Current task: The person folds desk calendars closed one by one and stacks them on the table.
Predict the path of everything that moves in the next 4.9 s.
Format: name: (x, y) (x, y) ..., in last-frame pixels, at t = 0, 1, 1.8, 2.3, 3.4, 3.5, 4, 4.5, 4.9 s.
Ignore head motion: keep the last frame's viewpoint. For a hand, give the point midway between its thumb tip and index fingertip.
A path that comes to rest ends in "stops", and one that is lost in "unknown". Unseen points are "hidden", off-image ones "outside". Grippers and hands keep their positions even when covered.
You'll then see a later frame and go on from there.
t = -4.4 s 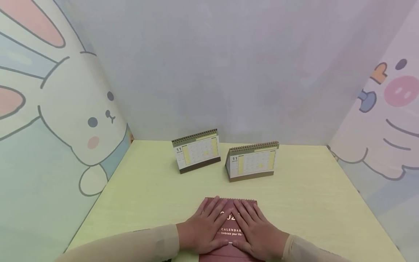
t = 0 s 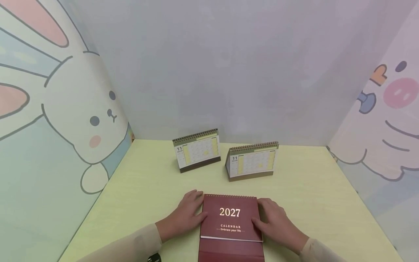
red 2027 desk calendar: (230, 229) (231, 226) (230, 225) (225, 223) (210, 221) (208, 220) (200, 222) (191, 220) (187, 223)
left hand: (207, 206) (207, 202) (205, 200) (201, 197) (185, 195) (184, 195) (176, 196) (169, 195) (165, 197)
right hand: (253, 214) (255, 209) (254, 208) (250, 205) (233, 201) (232, 201) (223, 202) (215, 204) (210, 208)

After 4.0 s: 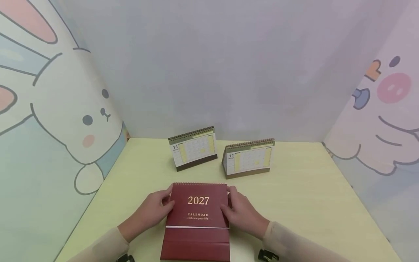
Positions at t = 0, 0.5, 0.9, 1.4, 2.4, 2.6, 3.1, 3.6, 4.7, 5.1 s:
red 2027 desk calendar: (197, 221) (188, 219) (184, 222) (179, 225) (174, 227) stops
left hand: (173, 195) (166, 194) (162, 197) (156, 200) (150, 205) stops
right hand: (220, 200) (212, 202) (207, 206) (202, 209) (197, 211) stops

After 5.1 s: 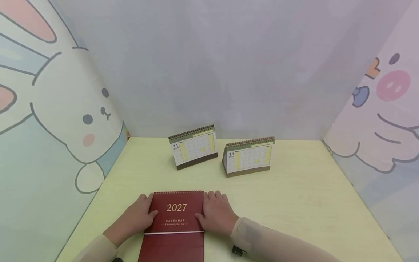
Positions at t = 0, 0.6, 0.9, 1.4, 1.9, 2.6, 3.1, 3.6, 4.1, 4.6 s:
left hand: (152, 206) (158, 197) (167, 191) (185, 184) (201, 174) (214, 155) (220, 150) stops
right hand: (199, 207) (209, 199) (218, 189) (240, 174) (264, 168) (274, 159) stops

